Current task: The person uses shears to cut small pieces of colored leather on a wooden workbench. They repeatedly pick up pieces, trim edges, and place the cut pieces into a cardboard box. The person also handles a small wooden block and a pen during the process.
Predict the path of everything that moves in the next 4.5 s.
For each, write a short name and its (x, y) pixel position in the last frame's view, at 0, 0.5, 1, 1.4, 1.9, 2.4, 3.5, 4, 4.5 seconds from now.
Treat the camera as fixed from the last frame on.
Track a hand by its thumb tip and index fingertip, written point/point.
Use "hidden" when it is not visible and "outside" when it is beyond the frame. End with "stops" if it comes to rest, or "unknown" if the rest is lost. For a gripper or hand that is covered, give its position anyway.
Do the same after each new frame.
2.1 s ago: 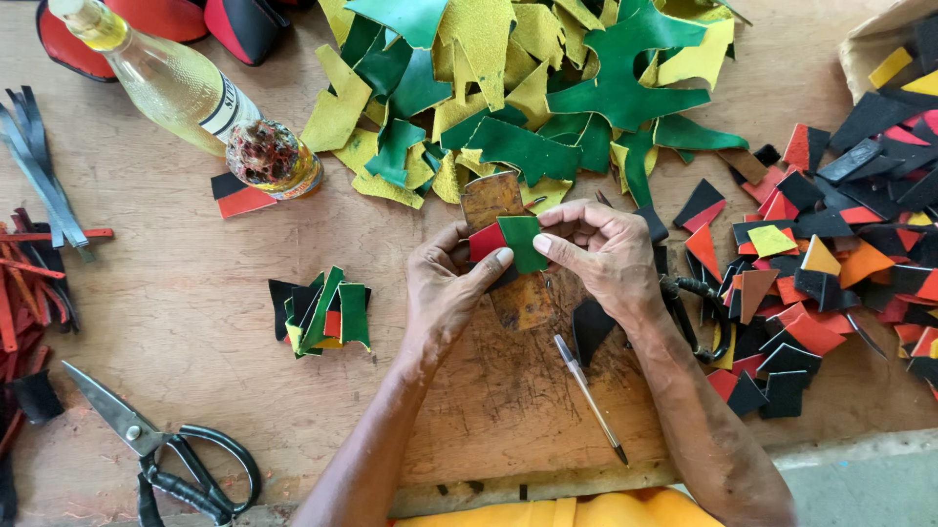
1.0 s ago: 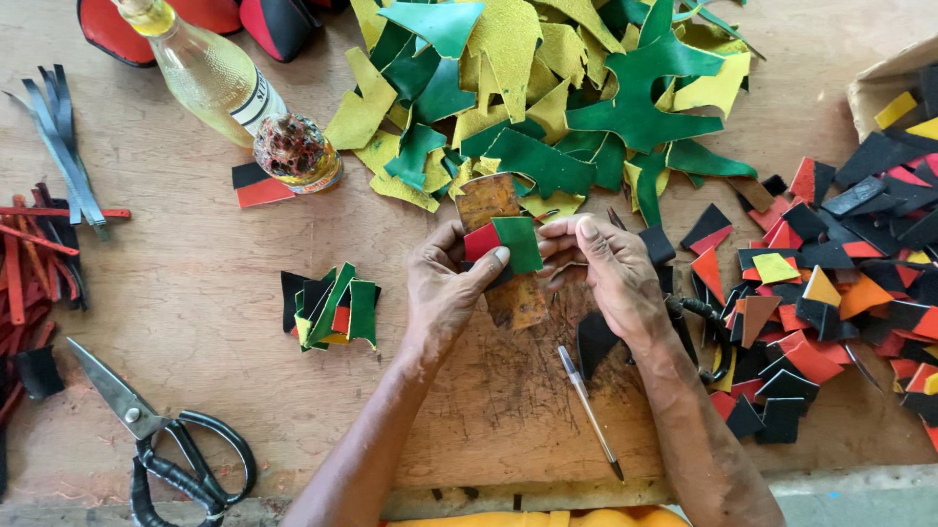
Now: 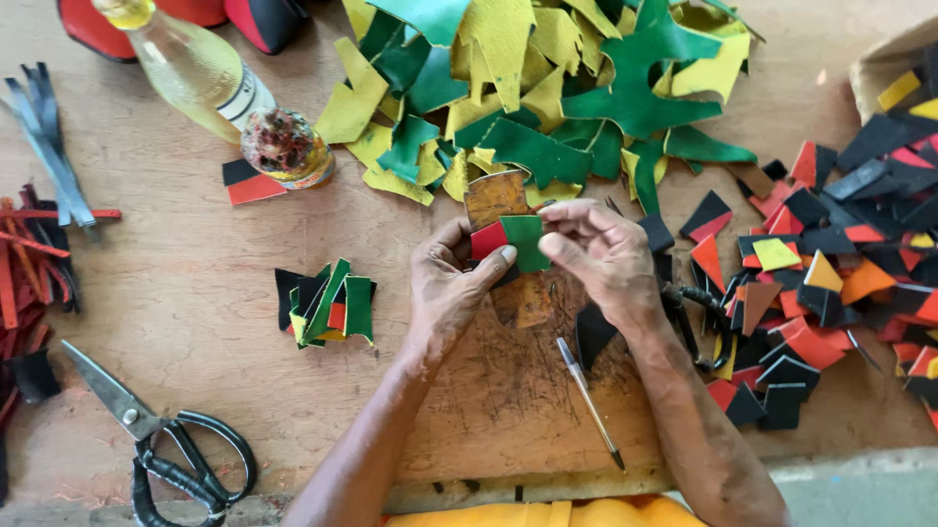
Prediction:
worn brown rectangular template block: (510, 250) (516, 254) (514, 253) (514, 255) (474, 230) (446, 211) stops
small green leather piece: (525, 243) (528, 247) (528, 247) (528, 248) (491, 221) (455, 192) (435, 188) (439, 189) (443, 190)
red and black leather patch: (491, 244) (500, 250) (497, 249) (498, 250) (459, 233) (438, 226) stops
left hand: (509, 252)/(500, 232) (514, 255)/(506, 230) (512, 253)/(506, 228) (513, 255)/(508, 230) (474, 229)/(464, 203) (444, 206)/(432, 202) (431, 209)/(406, 185) (433, 210)/(406, 186) (436, 215)/(411, 191)
right hand: (550, 243)/(544, 217) (539, 254)/(544, 220) (538, 254)/(544, 221) (535, 255)/(541, 226) (600, 200)/(570, 193) (596, 190)/(565, 190) (592, 196)/(560, 199) (588, 197)/(556, 200) (583, 195)/(553, 199)

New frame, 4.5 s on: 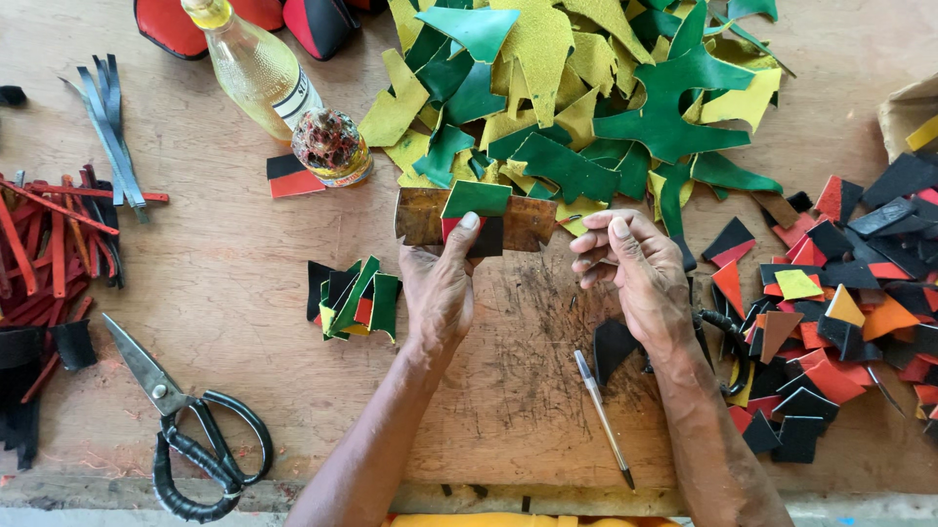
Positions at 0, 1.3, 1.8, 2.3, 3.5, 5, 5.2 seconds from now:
worn brown rectangular template block: (475, 218) (540, 269) (538, 278) (544, 272) hidden (570, 256) (567, 247)
small green leather piece: (478, 199) (551, 263) (574, 248) (516, 301) (383, 311) stops
red and black leather patch: (473, 234) (519, 262) (521, 268) (513, 277) (370, 299) stops
black leather patch with red wedge: (730, 243) (730, 243) (730, 243) (730, 243) (730, 243) (574, 254) (565, 256)
left hand: (469, 223)/(445, 198) (537, 264)/(534, 239) (530, 284)/(506, 248) (508, 285)/(510, 269) (494, 323)/(494, 282) (538, 248)/(552, 235) (534, 243)/(547, 229)
right hand: (617, 213)/(586, 215) (565, 274)/(575, 254) (585, 258)/(579, 230) (533, 291)/(520, 261) (467, 259)/(460, 242) (591, 248)/(593, 219) (586, 244)/(590, 231)

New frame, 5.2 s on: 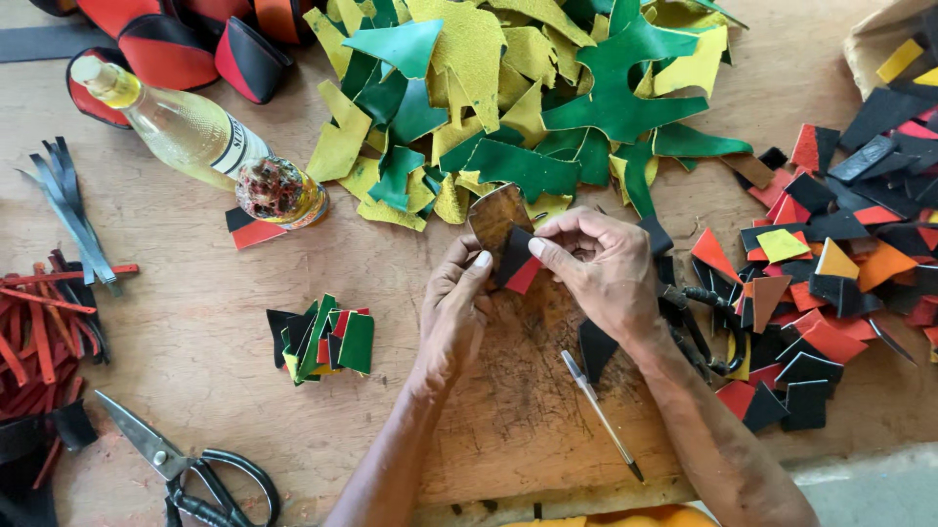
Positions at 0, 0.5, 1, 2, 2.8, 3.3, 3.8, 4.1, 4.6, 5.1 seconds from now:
worn brown rectangular template block: (517, 252) (516, 251) (517, 254) (513, 254) (515, 262) (516, 260) (509, 251) (530, 272) (509, 263) (512, 254)
black leather patch with red wedge: (519, 261) (519, 248) (514, 249) (509, 252) (508, 252) (519, 257) (525, 252) (542, 286) (522, 270) (515, 263)
left hand: (487, 252)/(499, 235) (475, 252)/(484, 229) (496, 259)/(494, 228) (485, 253)/(491, 223) (507, 269)/(502, 231) (483, 253)/(501, 231) (501, 277)/(505, 225) (519, 286)/(524, 251) (511, 270)/(500, 229) (491, 255)/(497, 236)
right hand: (536, 246)/(539, 232) (547, 235)/(550, 227) (542, 240)/(543, 225) (532, 251)/(540, 227) (562, 220)/(545, 209) (535, 245)/(533, 226) (546, 237)/(543, 227) (531, 255)/(520, 231) (526, 256)/(519, 228) (527, 289)/(509, 235)

